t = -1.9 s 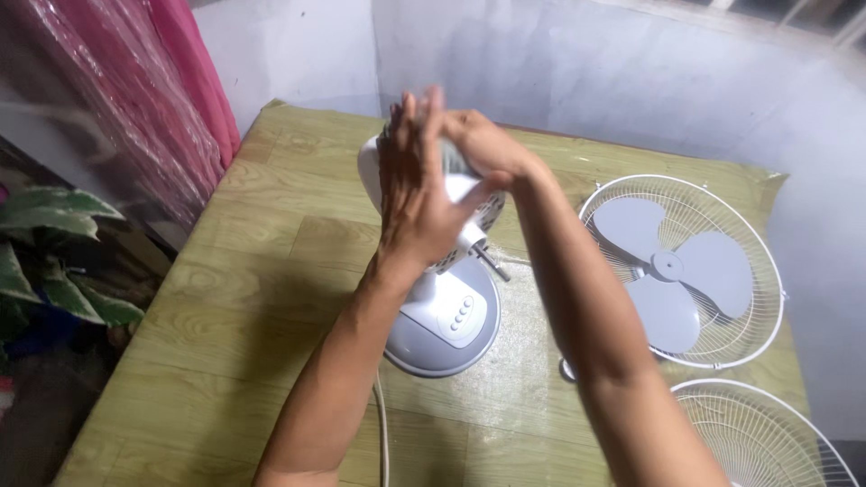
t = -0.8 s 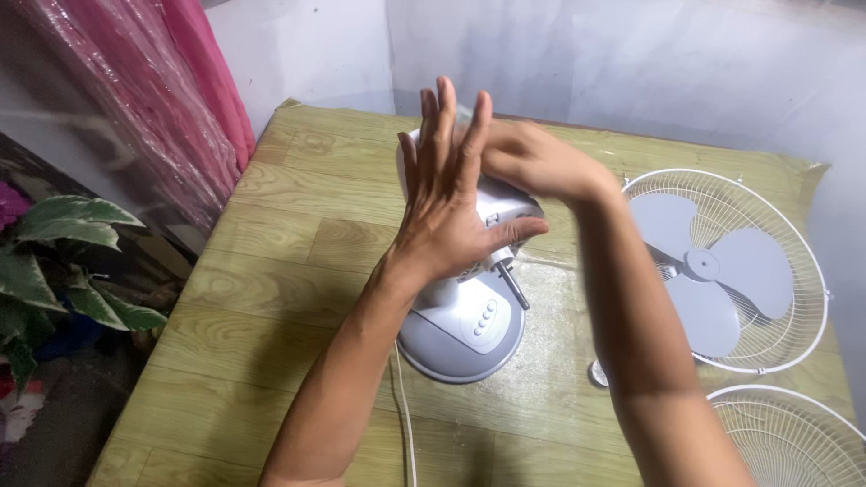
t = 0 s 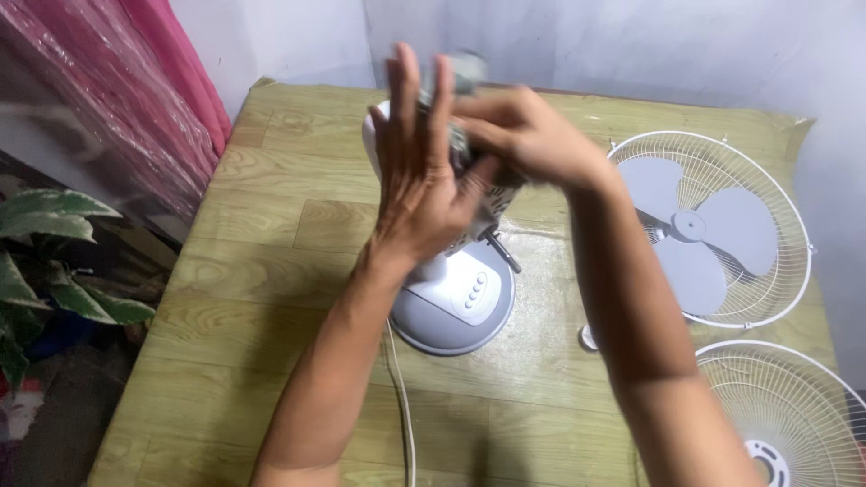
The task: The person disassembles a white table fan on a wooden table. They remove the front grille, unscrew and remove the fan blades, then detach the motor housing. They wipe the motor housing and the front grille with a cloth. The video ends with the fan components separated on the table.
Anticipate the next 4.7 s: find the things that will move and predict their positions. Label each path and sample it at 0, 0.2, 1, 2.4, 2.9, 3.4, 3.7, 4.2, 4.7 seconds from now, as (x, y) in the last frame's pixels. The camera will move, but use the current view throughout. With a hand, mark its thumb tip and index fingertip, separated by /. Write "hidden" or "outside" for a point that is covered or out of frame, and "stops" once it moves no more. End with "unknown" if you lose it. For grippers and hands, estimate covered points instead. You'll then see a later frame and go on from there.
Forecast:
grey-green cloth: (457, 95) (405, 96) (366, 90) (433, 203) (419, 116) (362, 123) (382, 106) (519, 111) (472, 129)
white table fan body with grey base: (444, 254) (440, 256) (437, 259) (431, 285) (424, 283) (422, 276) (426, 267) (421, 272) (402, 262)
left hand: (503, 165)/(427, 78) (507, 189)/(416, 72) (395, 142)/(319, 88) (434, 195)/(421, 136) (419, 82)/(397, 95) (376, 108)/(403, 123) (376, 77)/(399, 83) (445, 142)/(420, 85) (436, 149)/(390, 78)
right hand: (474, 121)/(454, 121) (434, 129)/(421, 121) (404, 55)/(389, 46) (462, 100)/(463, 52) (458, 122)/(459, 73) (470, 129)/(465, 92) (442, 119)/(451, 91) (517, 105)/(520, 77) (489, 137)/(490, 135)

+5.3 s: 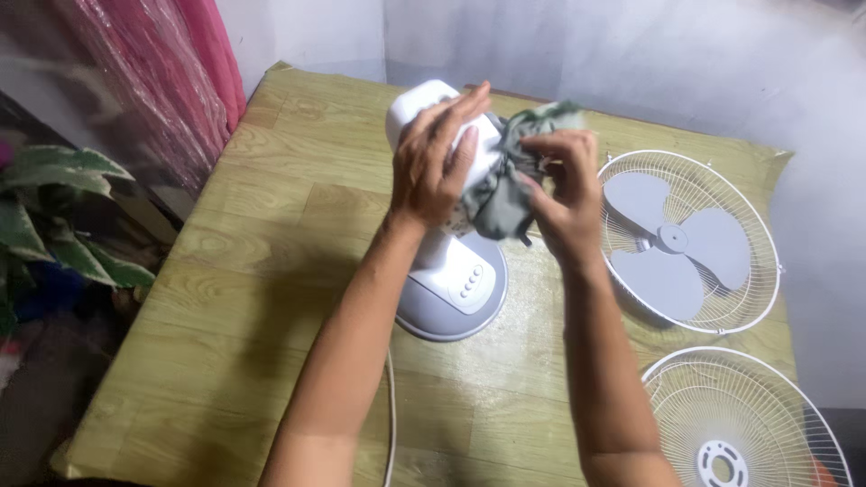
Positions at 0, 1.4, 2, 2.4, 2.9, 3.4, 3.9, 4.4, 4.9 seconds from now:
grey-green cloth: (517, 176) (507, 174) (470, 229) (466, 235) (491, 122) (474, 114) (514, 145) (474, 234) (442, 234)
white table fan body with grey base: (449, 237) (462, 242) (472, 240) (469, 235) (469, 241) (490, 243) (487, 239) (482, 225) (478, 213)
left hand: (467, 126)/(477, 81) (466, 116)/(477, 99) (466, 121)/(480, 108) (469, 126)/(484, 119) (486, 142)/(445, 80) (478, 145)/(455, 92) (479, 143)/(475, 95) (479, 133)/(481, 115) (477, 129)/(483, 115)
right hand: (522, 183)/(528, 155) (506, 187)/(521, 156) (452, 257)/(455, 237) (459, 256)/(453, 240) (508, 122)/(478, 107) (425, 86)/(410, 70) (524, 144)/(488, 137) (490, 207)/(470, 194) (442, 237)/(451, 213)

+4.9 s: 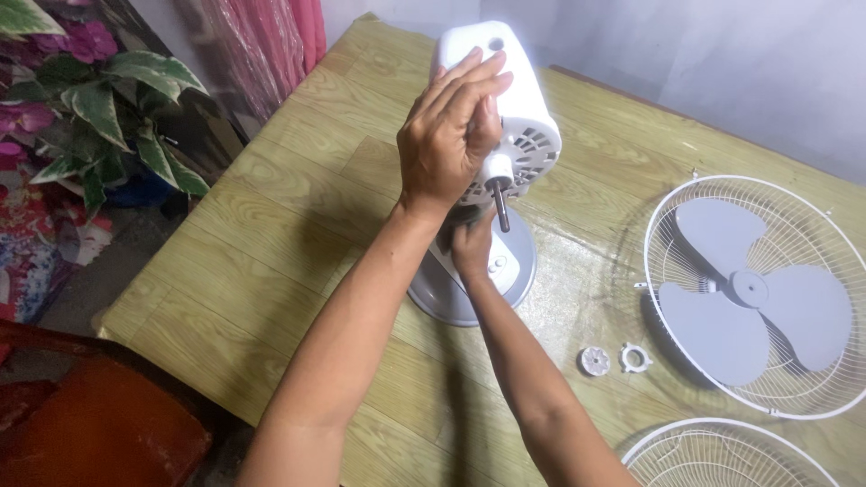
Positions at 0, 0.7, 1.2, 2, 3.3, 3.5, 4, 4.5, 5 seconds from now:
grey-green cloth: (464, 216) (471, 261) (526, 270) (526, 308) (516, 286) (521, 246) (499, 254) (503, 231) (507, 216)
left hand: (488, 96)/(504, 82) (494, 102)/(509, 86) (493, 101)/(514, 87) (492, 97)/(513, 83) (494, 89)/(520, 75) (498, 89)/(523, 75) (493, 84)/(519, 69) (495, 88)/(518, 70) (495, 78)/(510, 68)
right hand: (463, 220)/(480, 196) (454, 283)/(449, 268) (482, 240)/(483, 227) (491, 295)/(516, 274) (484, 294)/(502, 270) (487, 240)/(513, 225) (496, 266)/(490, 251) (474, 250)/(494, 221) (471, 252)/(498, 211)

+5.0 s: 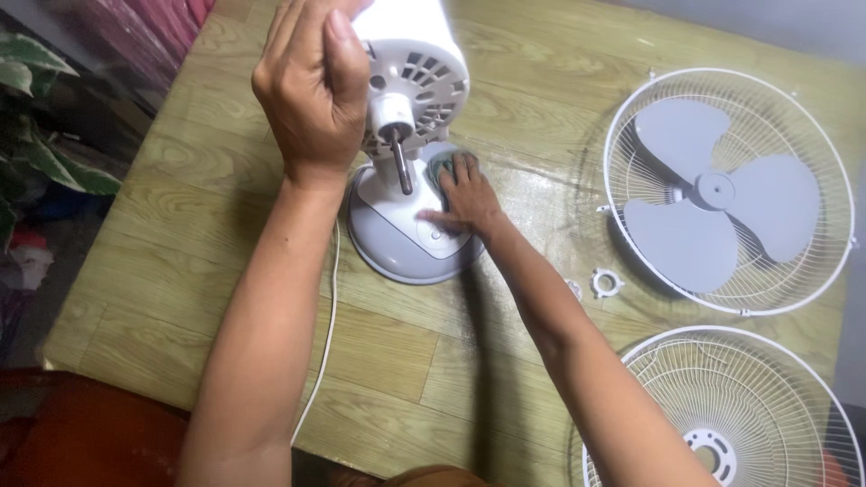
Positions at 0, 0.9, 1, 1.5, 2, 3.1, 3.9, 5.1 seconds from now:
grey-green cloth: (451, 172) (447, 197) (455, 199) (450, 269) outside (434, 242) (693, 411) (635, 429)
white wire grille with open center ring: (717, 426) (717, 426) (717, 426) (717, 426) (717, 426) (717, 426) outside outside
white table fan body with grey base: (406, 152) (410, 155) (412, 155) (406, 166) (389, 190) (417, 159) (377, 155) (377, 155)
left hand: (334, 20)/(362, 2) (349, 39)/(385, 15) (343, 37)/(379, 13) (337, 47)/outside (313, 79)/outside (348, 96)/(298, 21) (625, 354)/(607, 316) (595, 430)/(626, 389)
right hand: (418, 218)/(442, 167) (428, 154)/(430, 141) (443, 169)/(448, 155) (489, 236)/(478, 235) (284, 2)/(315, 10) (462, 215)/(471, 177) (728, 396)/(731, 391) (676, 436)/(693, 418)

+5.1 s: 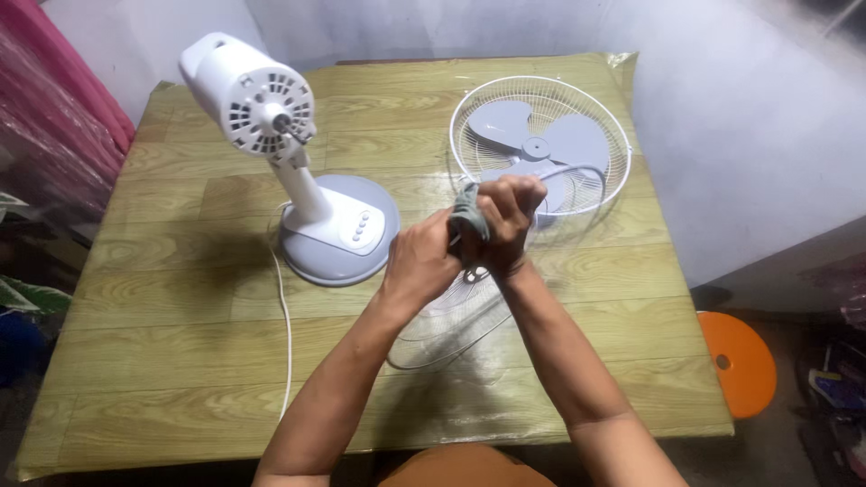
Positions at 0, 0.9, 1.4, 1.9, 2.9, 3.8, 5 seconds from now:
grey-green cloth: (468, 216) (537, 222) (524, 137) (514, 173) (587, 147) (588, 180) (555, 188)
white wire grille with open center ring: (480, 284) (443, 279) (535, 205) (559, 164) (560, 160) (551, 176) (556, 153)
left hand: (461, 242)/(466, 211) (422, 238)/(435, 201) (416, 210)/(414, 185) (432, 203)/(427, 183) (460, 220)/(453, 190) (459, 213)/(460, 172) (434, 200)/(429, 178)
right hand: (481, 203)/(494, 200) (585, 174)/(585, 169) (509, 184)/(523, 154) (527, 166)/(521, 164) (607, 100)/(598, 108) (621, 137)/(614, 148) (534, 177)/(544, 152)

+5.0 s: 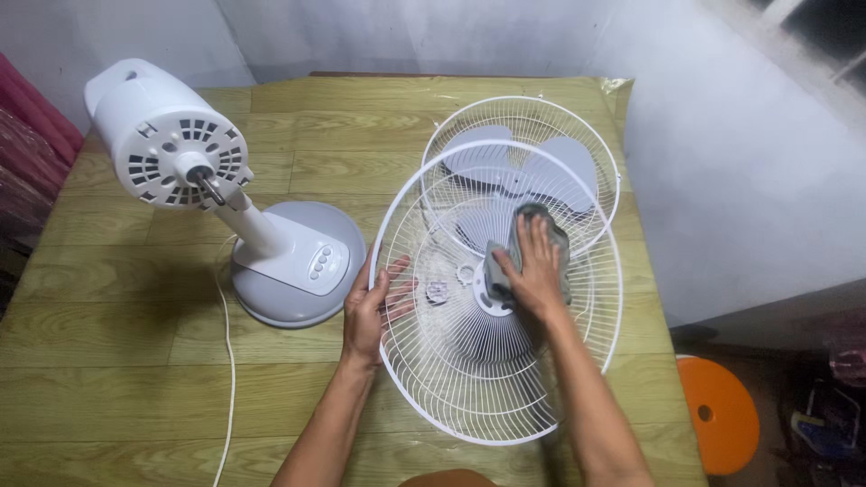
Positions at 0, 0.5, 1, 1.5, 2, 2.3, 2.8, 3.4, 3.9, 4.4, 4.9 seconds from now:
grey-green cloth: (528, 254) (443, 257) (443, 272) (531, 154) (500, 295) (497, 237) (458, 304) (647, 208) (512, 232) (605, 260) (512, 282)
white wire grille with open center ring: (497, 291) (508, 278) (500, 258) (515, 277) (460, 219) (486, 242) (472, 222) (510, 288) (483, 300) (485, 300) (485, 313)
left hand: (383, 273)/(383, 242) (397, 275)/(392, 244) (390, 271)/(381, 237) (404, 286)/(401, 244) (340, 260)/(333, 226) (392, 288)/(380, 246) (360, 272)/(344, 231) (407, 319)/(408, 276) (431, 319)/(437, 280) (427, 299)/(458, 248) (445, 300)/(490, 242)
right hand: (505, 241)/(519, 212) (447, 249)/(446, 229) (422, 298)/(426, 248) (508, 179)/(526, 148) (499, 317)/(486, 299) (468, 248)/(479, 202) (434, 348)/(420, 318) (590, 213)/(653, 184) (516, 222)/(498, 175) (593, 209)/(570, 224) (579, 230)/(553, 223)

